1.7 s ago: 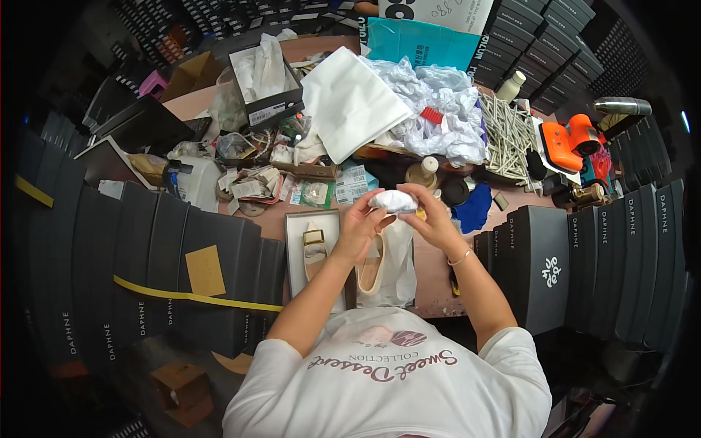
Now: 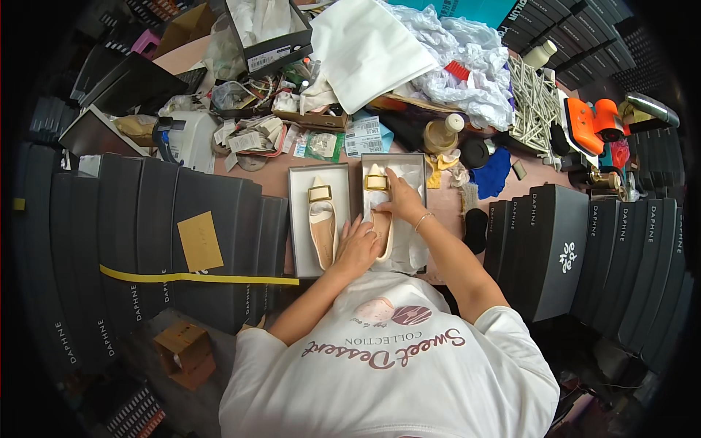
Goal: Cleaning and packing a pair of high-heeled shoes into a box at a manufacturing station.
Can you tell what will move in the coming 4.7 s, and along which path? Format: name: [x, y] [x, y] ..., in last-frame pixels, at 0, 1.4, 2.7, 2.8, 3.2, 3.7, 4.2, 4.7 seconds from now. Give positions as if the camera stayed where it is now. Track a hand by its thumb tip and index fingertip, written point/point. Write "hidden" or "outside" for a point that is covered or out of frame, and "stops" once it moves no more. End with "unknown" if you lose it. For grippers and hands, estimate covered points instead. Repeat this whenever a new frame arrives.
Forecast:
cream high-heeled shoe with gold buckle: [378, 214] [389, 191] [389, 191] [389, 191] [389, 191] [389, 191] [389, 191] [396, 225]
cream high-heeled shoe with gold buckle: [321, 222] [344, 240] [333, 225] [334, 226] [367, 223] [356, 256] [334, 238] [352, 246]
crumpled white tissue wad: [378, 199] [380, 197] [380, 197] [380, 197] [380, 197] [380, 197] [380, 197] [395, 196]
crumpled white tissue wad: hidden hidden [434, 83] [437, 86] [354, 206] [351, 220] [333, 207] [349, 198]
left hand: [379, 243]/[374, 238] [331, 244]/[332, 235] [324, 246]/[323, 235] [324, 245]/[323, 233] [358, 241]/[345, 220] [350, 263]/[342, 241] [331, 237]/[333, 226] [342, 236]/[336, 216]
right hand: [381, 208]/[388, 174] [332, 219]/[330, 212] [442, 83]/[429, 73] [448, 86]/[434, 75] [362, 214]/[355, 202] [344, 229]/[359, 195] [390, 211]/[401, 192] [408, 240]/[416, 210]

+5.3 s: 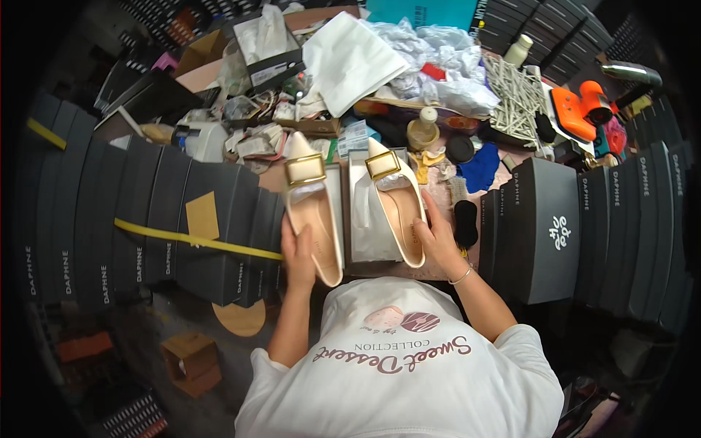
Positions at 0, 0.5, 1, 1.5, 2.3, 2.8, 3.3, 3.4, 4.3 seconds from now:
cream high-heeled shoe with gold buckle: [396, 205] [400, 222] [399, 204] [366, 187] stops
cream high-heeled shoe with gold buckle: [312, 210] [347, 221] [349, 210] [349, 239] [352, 238] [346, 254] [352, 262] [351, 262] [352, 232]
crumpled white tissue wad: [390, 183] hidden hidden hidden hidden hidden [366, 194] stops
small pale yellow cleaning rag: [432, 160] [432, 160] [432, 160] [432, 160] [427, 180] [359, 215] [364, 212] [372, 199] [425, 108]
left hand: [307, 228]/[302, 209] [348, 225]/[366, 256] [353, 225]/[372, 255] [341, 199]/[356, 195] [352, 202]/[377, 206] [344, 207]/[371, 208] [345, 219]/[366, 210] [343, 219]/[367, 211] [339, 193]/[370, 203]
right hand: [419, 225]/[423, 197] [394, 243]/[374, 247] [397, 233]/[375, 237] [369, 200]/[364, 191] [431, 186]/[432, 177] [363, 237]/[362, 219] [359, 246]/[363, 242] [355, 249]/[361, 247] [429, 121]/[429, 110]

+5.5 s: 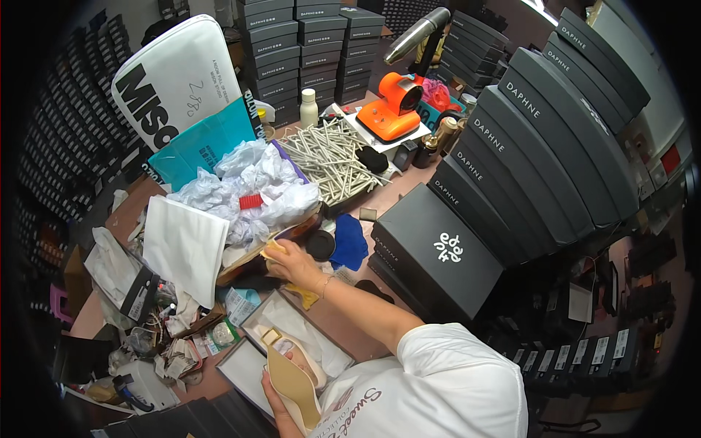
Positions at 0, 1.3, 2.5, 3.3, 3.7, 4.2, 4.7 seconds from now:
cream high-heeled shoe with gold buckle: [296, 353] [296, 353] [296, 353] [272, 375] [307, 392] [308, 403] [310, 413]
cream high-heeled shoe with gold buckle: [292, 389] [305, 428] [269, 419] [258, 405] stops
small pale yellow cleaning rag: [271, 249] [281, 399] hidden [269, 293] [273, 336] [290, 362] hidden
left hand: [257, 369]/[278, 355] [269, 386]/[278, 362] [244, 378]/[237, 363] [248, 413]/[257, 391] [270, 386]/[272, 360] [274, 373]/[285, 353] [271, 383]/[282, 362]
right hand: [275, 263]/[267, 250] [309, 418]/[305, 416] [307, 348]/[305, 343] [271, 293]/[267, 296] [266, 334]/[265, 338] [303, 389]/[307, 385] [305, 409]/[303, 404]

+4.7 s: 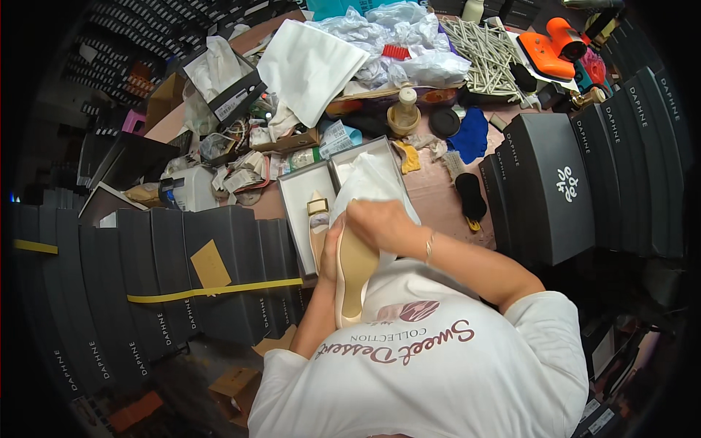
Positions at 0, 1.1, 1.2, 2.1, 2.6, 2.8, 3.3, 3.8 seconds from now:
cream high-heeled shoe with gold buckle: [355, 268] [368, 254] [363, 253] [346, 219] [357, 203] [357, 209] [369, 209] [462, 221]
cream high-heeled shoe with gold buckle: [318, 222] [318, 222] [318, 222] [321, 230] [322, 232] [311, 224] [333, 216] [312, 225]
crumpled white tissue wad: hidden hidden hidden hidden [360, 188] [361, 189] [375, 175] hidden
crumpled white tissue wad: [319, 220] [319, 220] [319, 220] [319, 218] [319, 217] [307, 206] [327, 197] hidden
small pale yellow cleaning rag: hidden [380, 180] [390, 183] [432, 141] stops
left hand: [335, 218]/[357, 204] [343, 213]/[371, 199] [341, 214]/[369, 199] [302, 179]/[315, 163] [319, 247]/[323, 243] [314, 246]/[312, 234] [336, 252]/[327, 226] [308, 259]/[317, 236]
right hand: [354, 260]/[356, 253] [384, 188]/[388, 186] [395, 194]/[398, 193] [375, 232]/[364, 220] [370, 219]/[378, 198] [373, 222]/[383, 202] [390, 254]/[399, 202] [465, 231]/[426, 223]

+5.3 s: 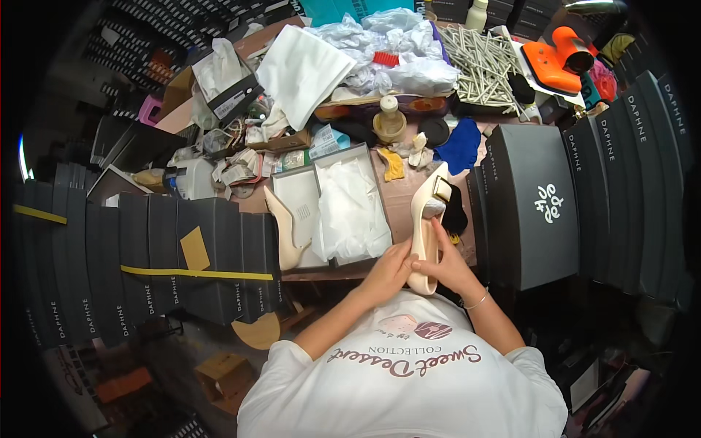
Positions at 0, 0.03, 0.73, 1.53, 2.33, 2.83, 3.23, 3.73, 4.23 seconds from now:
cream high-heeled shoe with gold buckle: [427, 230] [428, 227] [427, 217] [397, 310] [417, 296] [428, 295] [416, 246] [430, 251] [409, 228]
white translucent shoe bag: [350, 210] [350, 210] [359, 214] [384, 219] [382, 238] [414, 269] [409, 245] [424, 246] [405, 226]
white translucent shoe bag: hidden hidden hidden hidden hidden [365, 235] [365, 235] [365, 235] [359, 216]
left hand: [419, 255]/[410, 231] [405, 248]/[399, 229] [344, 166]/[343, 173] [354, 250]/[357, 246] [380, 263]/[378, 255] [401, 311]/[408, 305] [373, 302]/[385, 296] [390, 292]/[397, 268] [353, 242]/[342, 225]
right hand: [417, 257]/[430, 218] [419, 255]/[432, 219] [424, 249]/[427, 234] [440, 350]/[413, 316] [457, 302]/[423, 299] [447, 312]/[423, 283] [438, 261]/[424, 245] [405, 235]/[402, 227] [400, 254]/[403, 250]

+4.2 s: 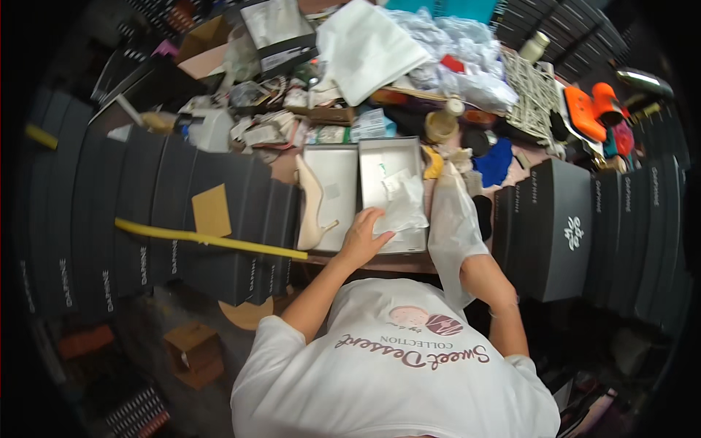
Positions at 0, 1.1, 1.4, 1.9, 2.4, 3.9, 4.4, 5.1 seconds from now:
cream high-heeled shoe with gold buckle: [457, 230] [469, 248] stops
cream high-heeled shoe with gold buckle: [310, 205] [335, 212] [341, 187] [334, 197] [334, 197] [399, 296] [435, 257] [394, 189]
crumpled white tissue wad: hidden [335, 197] [330, 177] [327, 185] [327, 185] hidden hidden hidden
white translucent shoe bag: [456, 228] [482, 250] stops
white translucent shoe bag: [402, 208] [388, 221] [398, 222] [406, 226] [365, 260] [361, 275] [423, 228] [395, 200]
left hand: [384, 232]/[376, 212] [330, 237]/[336, 219] [380, 258]/[356, 209] [398, 250]/[392, 232] [340, 271]/[339, 255] [342, 249]/[340, 242] [458, 305]/[472, 302] [365, 206]/[361, 196]
right hand: [444, 254]/[446, 250] [385, 242]/[386, 205] [410, 229]/[412, 218] [411, 214]/[420, 205] [388, 264]/[390, 255] [442, 299]/[418, 277] [455, 267]/[436, 241] [373, 267]/[368, 239]

